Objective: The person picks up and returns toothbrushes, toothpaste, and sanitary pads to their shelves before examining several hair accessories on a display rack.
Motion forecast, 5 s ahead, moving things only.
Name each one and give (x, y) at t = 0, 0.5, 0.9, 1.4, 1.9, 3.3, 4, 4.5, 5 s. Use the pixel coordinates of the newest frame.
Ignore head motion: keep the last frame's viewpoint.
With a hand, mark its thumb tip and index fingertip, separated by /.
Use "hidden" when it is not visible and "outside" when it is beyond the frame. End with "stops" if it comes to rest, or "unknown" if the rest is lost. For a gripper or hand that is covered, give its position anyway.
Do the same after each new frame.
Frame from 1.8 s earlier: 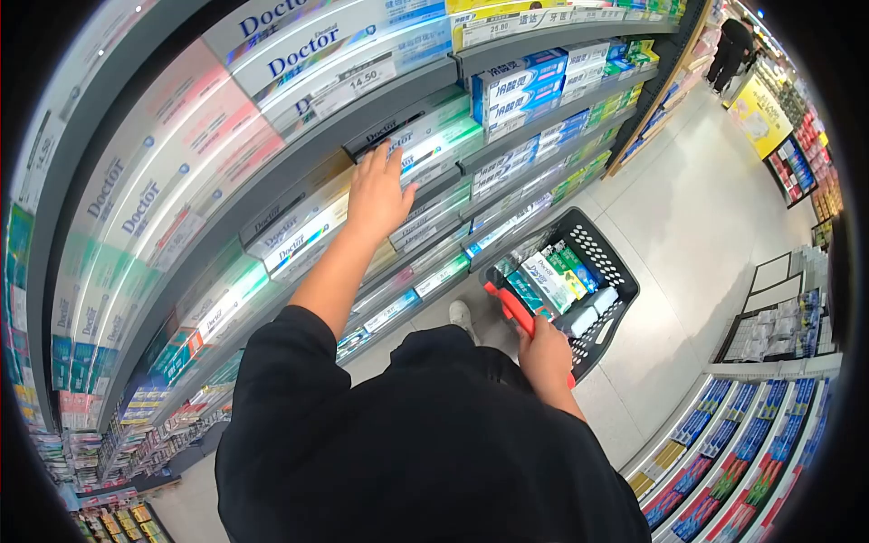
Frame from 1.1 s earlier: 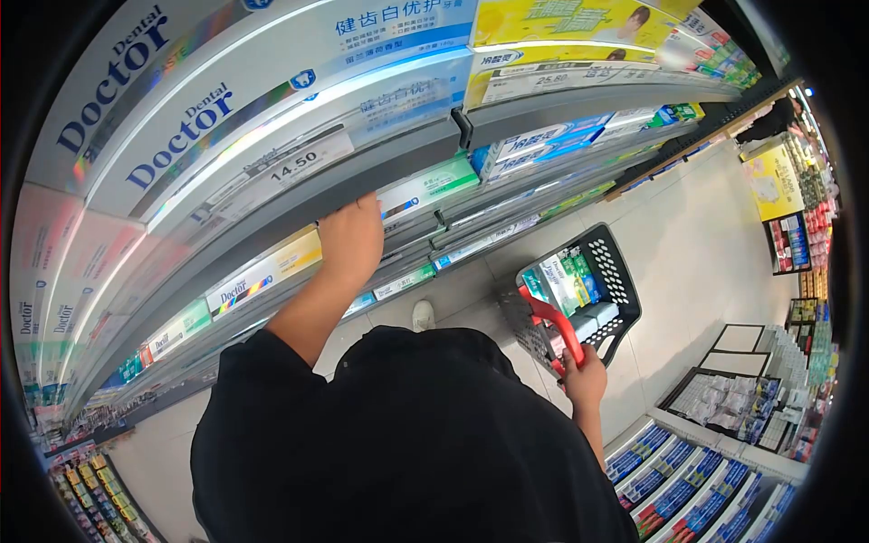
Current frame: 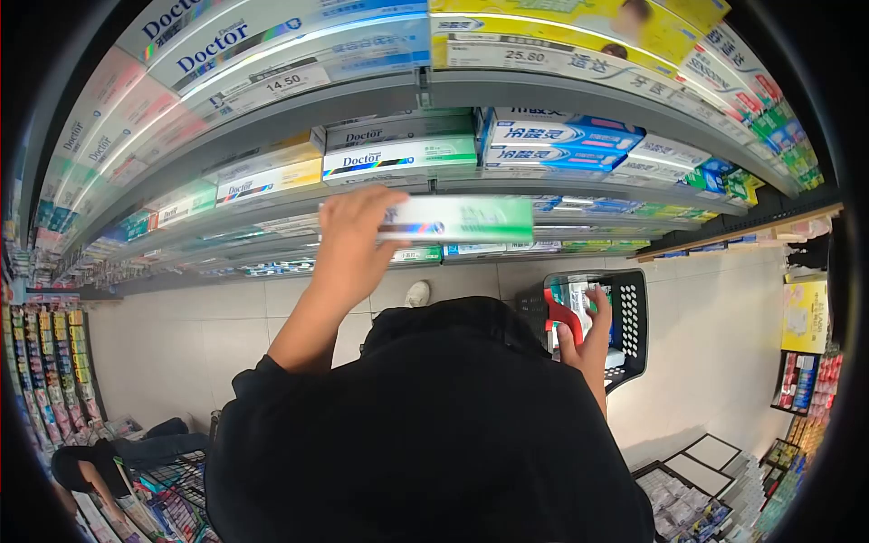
white and green Doctor toothpaste box: (429, 219) (552, 327) (567, 280) (547, 255) (556, 264) (552, 280) (553, 289) (563, 286) (512, 313)
left hand: (400, 243)/(402, 201) (508, 339)/(522, 296) (500, 259)/(512, 195) (488, 231)/(498, 193) (495, 211)/(508, 195) (503, 216)/(498, 246) (490, 268)/(515, 227) (487, 242)/(520, 237) (472, 302)/(484, 273)
right hand: (551, 328)/(598, 288) (595, 349)/(597, 316) (645, 321)/(624, 298) (612, 314)/(625, 279) (602, 325)/(619, 296) unknown

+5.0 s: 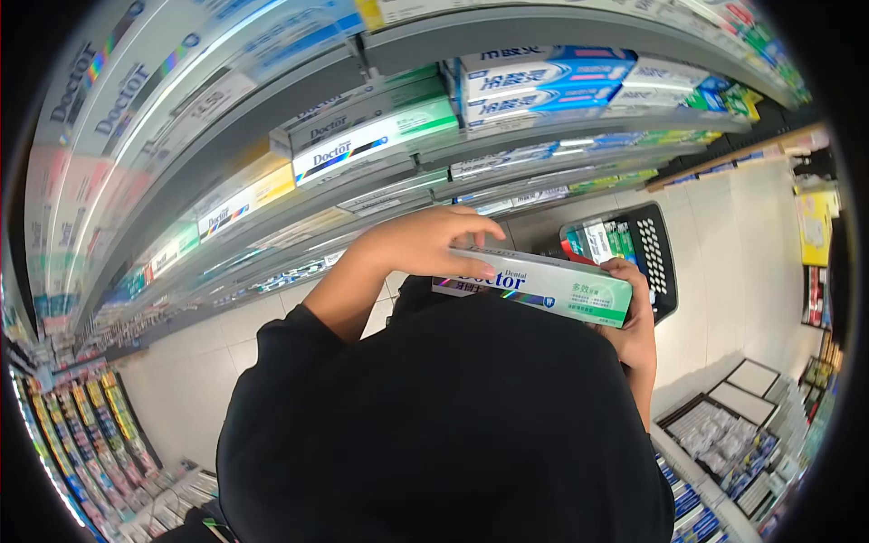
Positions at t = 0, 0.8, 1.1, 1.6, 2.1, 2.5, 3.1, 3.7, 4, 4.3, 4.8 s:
white and green Doctor toothpaste box: (532, 285) (381, 128) (378, 127) (373, 120) (368, 114) (367, 111) (366, 110) (364, 112) (366, 118) (381, 121) (381, 121)
black wheeled shopping basket with red handle: (618, 261) (617, 271) (621, 269) (620, 267) (620, 264) (620, 266) (621, 262) (617, 257) (609, 252) (617, 244) (679, 269)
left hand: (486, 281)/(493, 245) (371, 160)/(347, 112) (369, 150)/(349, 104) (359, 142)/(339, 101) (358, 127)/(330, 99) (358, 120)/(333, 98) (358, 118)/(332, 93) (354, 119)/(329, 95) (353, 121)/(327, 103) (462, 194)/(460, 174) (618, 272)/(623, 263)
right hand: (589, 328)/(609, 273) (576, 296)/(588, 263) (577, 294)/(589, 264) unknown

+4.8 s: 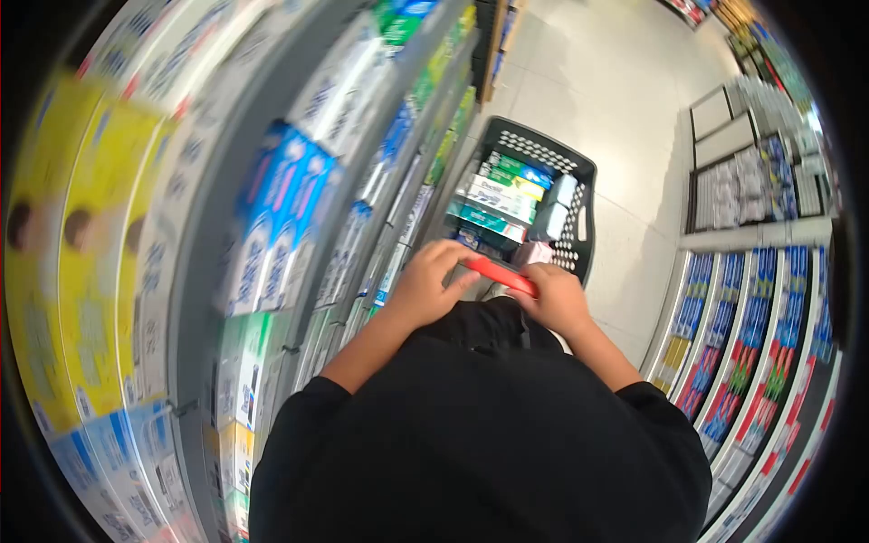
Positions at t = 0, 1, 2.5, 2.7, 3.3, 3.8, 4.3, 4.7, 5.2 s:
black wheeled shopping basket with red handle: (523, 206) (592, 83) outside outside outside outside outside outside outside
left hand: (474, 277)/(472, 263) (587, 116)/(571, 120) outside outside outside outside outside outside outside
right hand: (511, 293)/(526, 275) (571, 133)/(570, 122) outside/(632, 3) outside outside outside outside outside outside

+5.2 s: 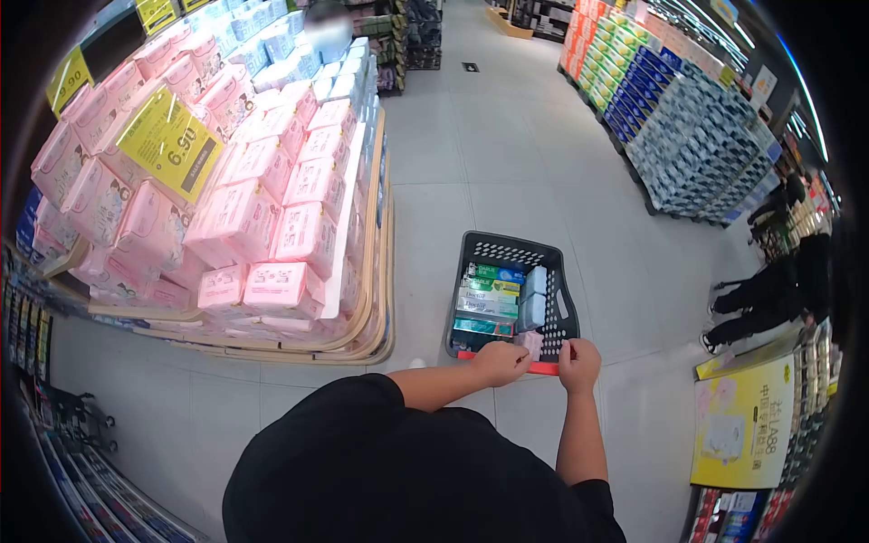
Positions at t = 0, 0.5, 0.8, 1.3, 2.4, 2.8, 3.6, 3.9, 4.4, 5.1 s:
black wheeled shopping basket with red handle: (511, 296) (508, 284) (502, 263) (473, 232) (475, 237) (470, 238) (464, 236) (462, 235) (463, 235) (451, 204)
pink sanitary pad pack: (530, 343) (530, 343) (530, 343) (530, 343) (530, 343) (530, 343) (439, 269) (439, 271) (451, 206) (460, 193)
left hand: (529, 360)/(521, 363) (544, 290)/(539, 296) (545, 257)/(531, 260) (498, 215)/(488, 219) (421, 179)/(417, 183) (419, 173)/(415, 184) (407, 179)/(400, 184) (410, 178)/(402, 180) (414, 173)/(402, 175) (464, 170)/(440, 169)
right hand: (565, 344)/(567, 347) (574, 264)/(573, 271) (564, 228)/(565, 234) (509, 210)/(513, 222) (416, 185)/(418, 190) (442, 174)/(438, 181) (448, 263)/(442, 257) (447, 266)/(442, 258) (458, 195)/(456, 183) (481, 168)/(466, 155)

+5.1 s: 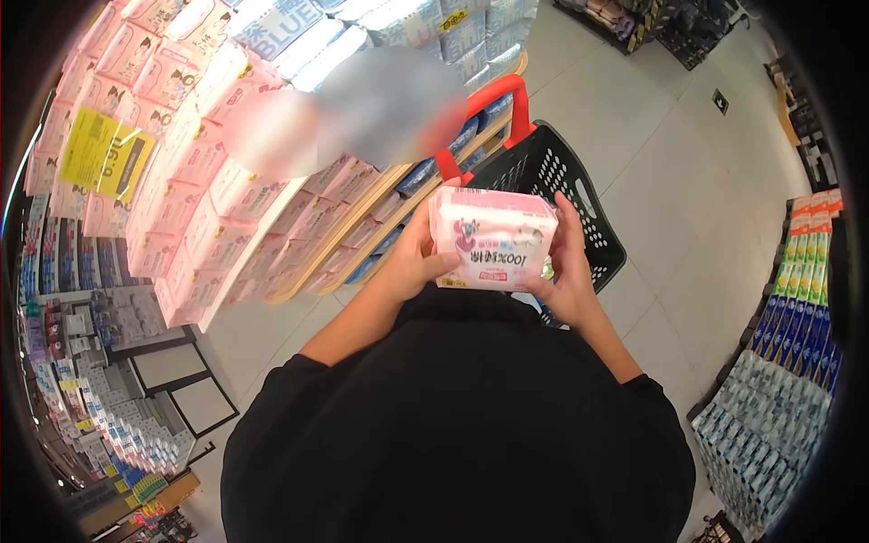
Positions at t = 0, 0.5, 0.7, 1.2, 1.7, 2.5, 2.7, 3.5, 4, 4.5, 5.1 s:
black wheeled shopping basket with red handle: (554, 190) (554, 190) (554, 190) (554, 190) (554, 190) (554, 190) (554, 190) (534, 225) (538, 212) (550, 211) (540, 177)
pink sanitary pad pack: (493, 240) (380, 245) (294, 272) (206, 268) (161, 270) (205, 234) stops
light blue sanitary pad pack: (525, 288) (525, 288) (525, 288) (525, 288) (525, 288) (525, 288) (525, 288) (511, 259) (507, 254) (485, 189) (232, 226)
left hand: (463, 264)/(458, 185) (369, 270)/(330, 228) (312, 287)/(266, 239) (220, 315)/(213, 262) (159, 300)/(141, 289) (202, 295)/(191, 289) (326, 238)/(325, 211) (469, 96)/(460, 85) (471, 92)/(462, 80) (435, 217)/(436, 135) (194, 244)/(223, 221)
right hand: (524, 283)/(549, 196) (415, 271)/(410, 275) (336, 292)/(310, 239) (209, 310)/(193, 242) (160, 280)/(135, 257) (368, 269)/(372, 255) (460, 289)/(469, 284) (511, 281)/(517, 264) (503, 275)/(516, 251) (484, 211)/(491, 179) (196, 258)/(228, 187)

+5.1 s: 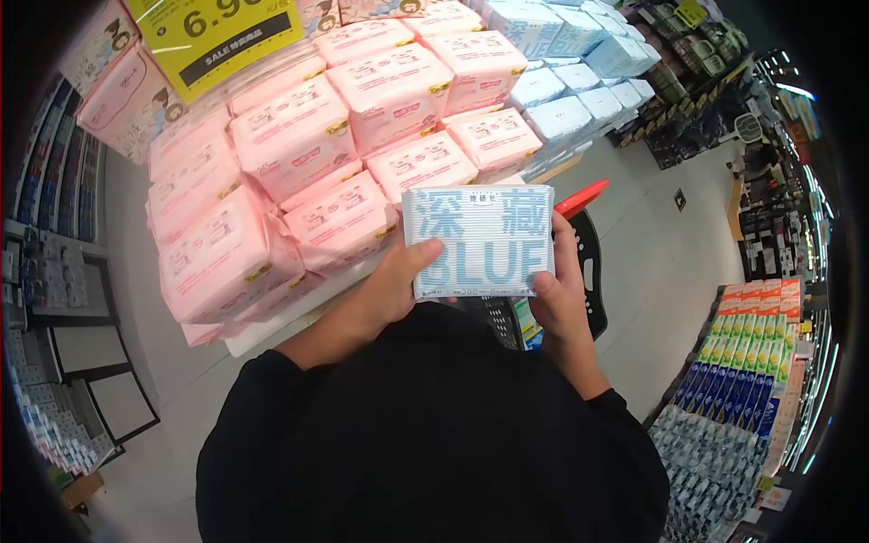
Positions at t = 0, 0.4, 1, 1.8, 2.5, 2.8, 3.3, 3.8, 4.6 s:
black wheeled shopping basket with red handle: (563, 285) (563, 285) (563, 285) (563, 285) (563, 285) (563, 285) (598, 271) (569, 283) (581, 272)
light blue sanitary pad pack: (479, 242) (470, 250) (521, 278) (552, 193) (563, 45) (565, 44) (599, 112) hidden hidden
light blue sanitary pad pack: hidden hidden hidden hidden hidden hidden (518, 345) (504, 359) (528, 337)
left hand: (431, 240)/(463, 229) (443, 284)/(448, 236) (494, 290)/(504, 277) (577, 208)/(564, 160) (605, 64)/(584, 29) (606, 70)/(600, 23) (611, 217)/(613, 180) (589, 205)/(591, 180) (590, 202)/(603, 179)
right hand: (536, 274)/(536, 208) (510, 280)/(508, 220) (545, 273)/(583, 260) (596, 245)/(608, 205) (616, 257)/(622, 239) (609, 253)/(612, 238) (549, 333)/(551, 337) (530, 348)/(532, 334) (549, 331)/(555, 315)

